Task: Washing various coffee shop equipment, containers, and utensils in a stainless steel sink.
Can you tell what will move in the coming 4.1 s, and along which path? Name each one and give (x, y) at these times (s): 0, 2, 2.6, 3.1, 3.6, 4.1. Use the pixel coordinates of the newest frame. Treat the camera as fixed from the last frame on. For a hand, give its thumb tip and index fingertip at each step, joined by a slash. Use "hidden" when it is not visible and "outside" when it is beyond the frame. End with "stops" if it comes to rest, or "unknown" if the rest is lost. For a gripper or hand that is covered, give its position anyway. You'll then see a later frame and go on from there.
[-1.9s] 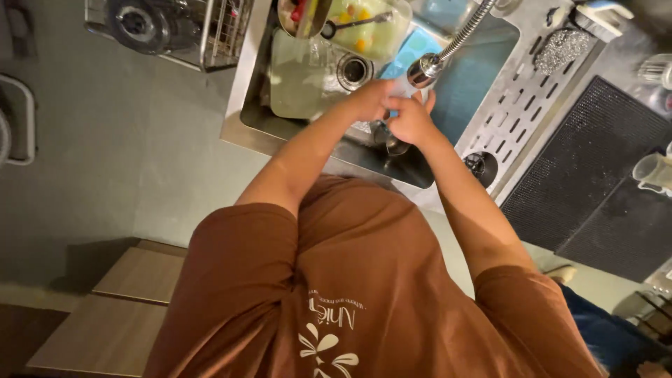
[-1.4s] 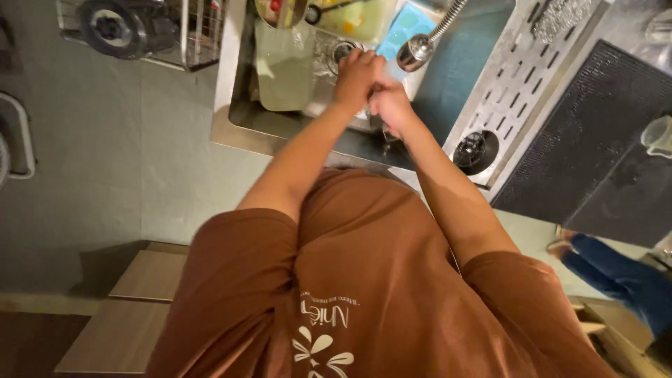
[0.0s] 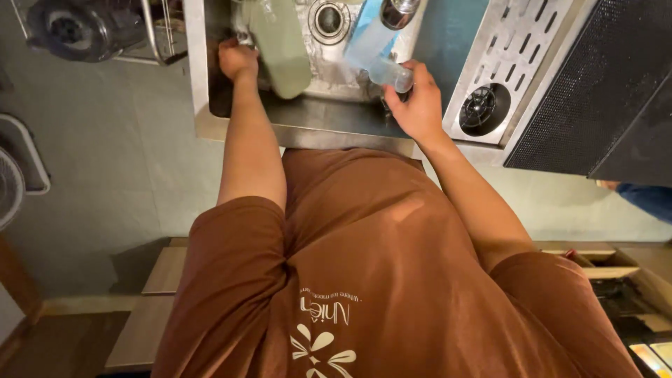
small clear plastic measuring cup: (391, 75) outside outside hidden hidden hidden
small shot cup: (245, 40) (343, 34) (371, 31) (377, 44) (358, 54) (372, 47)
pale green container lid: (281, 47) (280, 28) stops
left hand: (250, 46)/(243, 46) (365, 46)/(333, 25) (375, 36)/(361, 15) (378, 56)/(366, 26) (354, 58)/(358, 40) (366, 59)/(365, 34)
right hand: (387, 87)/(405, 65) outside outside (395, 57)/(373, 40) (353, 71)/(332, 51) (359, 66)/(358, 62)

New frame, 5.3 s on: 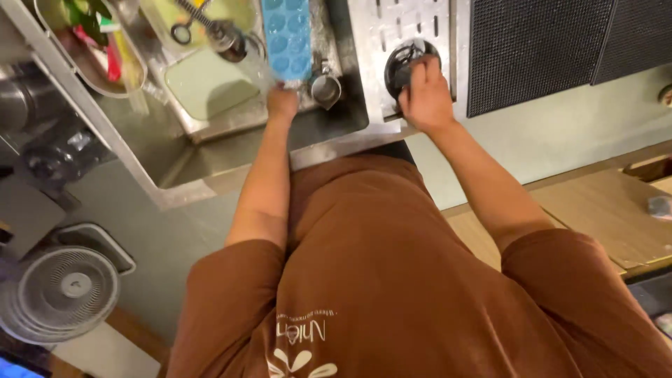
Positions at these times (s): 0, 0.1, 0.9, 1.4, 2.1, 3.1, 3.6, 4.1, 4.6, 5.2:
blue silicone leaf mold: (287, 37) (287, 37) (278, 27) (266, 73) (261, 50) (204, 115) (266, 54) (294, 30) (249, 81) (232, 92)
left hand: (291, 89)/(289, 87) (290, 93)/(287, 96) (254, 58)/(254, 61) (240, 78)/(219, 87) (216, 59)/(226, 49) (167, 143)/(170, 130) (219, 73)/(203, 61) (249, 28)/outside (238, 66)/(243, 54) (222, 72)/(219, 61)

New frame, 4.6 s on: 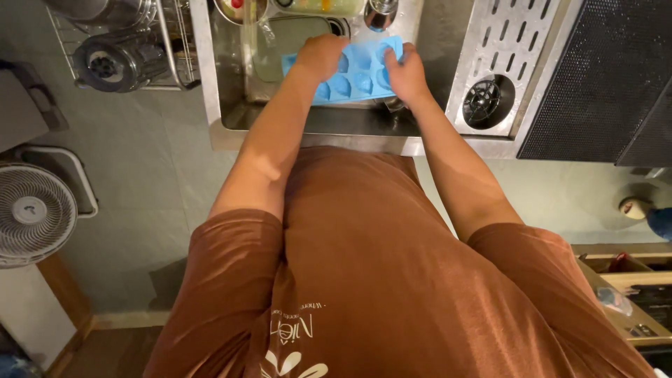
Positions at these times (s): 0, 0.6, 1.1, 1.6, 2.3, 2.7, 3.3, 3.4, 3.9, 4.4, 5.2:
blue silicone leaf mold: (346, 71) (333, 75) (335, 69) (347, 60) (354, 49) (360, 42) (375, 42) (374, 40) (373, 37) (377, 32) (412, 59)
left hand: (338, 56)/(346, 47) (327, 54)/(328, 44) (321, 56)/(322, 47) (336, 44)/(334, 35) (347, 56)/(340, 24) (346, 53)/(337, 19) (369, 61)/(353, 17) (371, 64)/(356, 13) (364, 67)/(356, 9) (373, 65)/(354, 17) (362, 26)/(356, 26)
right hand: (386, 50)/(391, 53) (359, 49)/(382, 17) (376, 58)/(377, 56) (364, 39)/(396, 9) (367, 43)/(372, 18) (365, 64)/(373, 36) (380, 69)/(384, 37) (373, 69)/(382, 37) (379, 74)/(385, 28) (394, 68)/(400, 19) (459, 79)/(458, 56)

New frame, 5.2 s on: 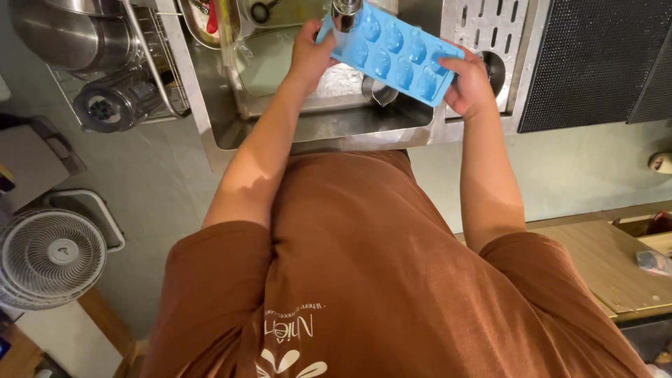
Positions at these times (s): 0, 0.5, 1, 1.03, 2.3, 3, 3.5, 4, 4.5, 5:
blue silicone leaf mold: (391, 50) (338, 41) (422, 46) (424, 51) (400, 76) (484, 70) (357, 43) (378, 31) (441, 46) (139, 73)
left hand: (335, 26)/(330, 27) (276, 35)/(269, 31) (384, 21)/(378, 4) (388, 20)/(386, 5) (334, 38)/(332, 36) (413, 71)/(408, 30) (304, 42)/(307, 42) (320, 81)/(299, 67) (310, 80)/(308, 67) (127, 105)/(63, 86)
right hand: (440, 63)/(436, 40) (389, 35)/(377, 37) (432, 87)/(449, 53) (435, 92)/(450, 58) (430, 88)/(441, 64) (556, 83)/(556, 68) (413, 41)/(405, 33) (426, 22)/(418, 7) (451, 130)/(454, 106) (163, 123)/(141, 90)

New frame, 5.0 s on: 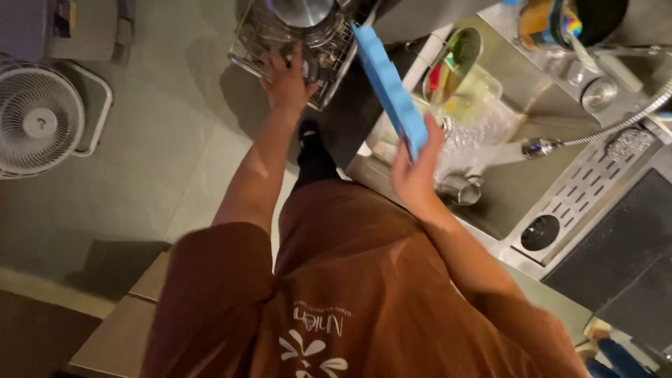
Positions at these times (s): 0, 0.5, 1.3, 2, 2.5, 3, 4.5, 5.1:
blue silicone leaf mold: (391, 90) (340, 24) (387, 83) stops
steel milk pitcher: (461, 190) (461, 190) (459, 183) (490, 155) (487, 163) (482, 159) (508, 179) (514, 178)
white-handled brush with rainbow bristles: hidden hidden hidden hidden hidden outside (524, 182) (536, 182)
left hand: (314, 85)/(293, 41) (286, 73)/(300, 41) (409, 164)/(418, 150) (493, 170)/(493, 138) (495, 179)/(494, 139) (494, 173)/(476, 134) (508, 197)/(528, 167) (505, 194)/(532, 163)
right hand: (404, 140)/(430, 118) (335, 18)/(348, 16) (452, 184)/(481, 186) (503, 192)/(525, 168) unknown

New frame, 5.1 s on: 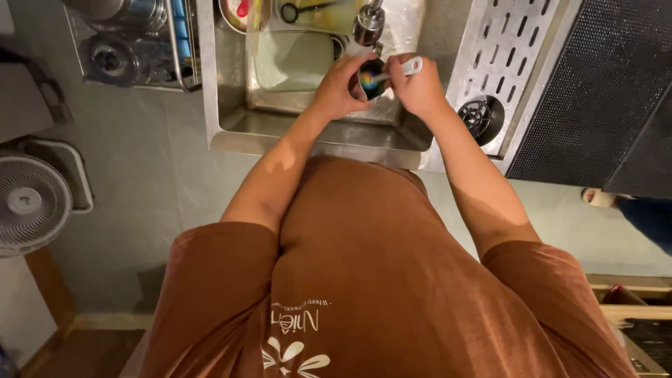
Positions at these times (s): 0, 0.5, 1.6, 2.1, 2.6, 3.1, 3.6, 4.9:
steel milk pitcher: (370, 79) (364, 81) (355, 62) (361, 73) (339, 76) (351, 60) (353, 56) (488, 118)
white-handled brush with rainbow bristles: (393, 72) (385, 74) (389, 101) hidden hidden hidden hidden hidden
clear rectangular plastic container: (317, 15) (317, 15) (317, 15) (317, 15) (317, 15) (317, 15) (317, 15) outside
left hand: (370, 103)/(370, 52) (365, 104)/(362, 59) (355, 86)/(345, 39) (353, 61)/(354, 46) (350, 92)/(337, 62) (338, 70)/(346, 35) (351, 83)/(347, 36) outside
right hand: (391, 57)/(386, 69) (382, 62)/(379, 73) (403, 105)/(395, 101) outside (367, 74)/(353, 60) (372, 65)/(372, 62) (379, 62)/(393, 45) (466, 126)/(514, 108)

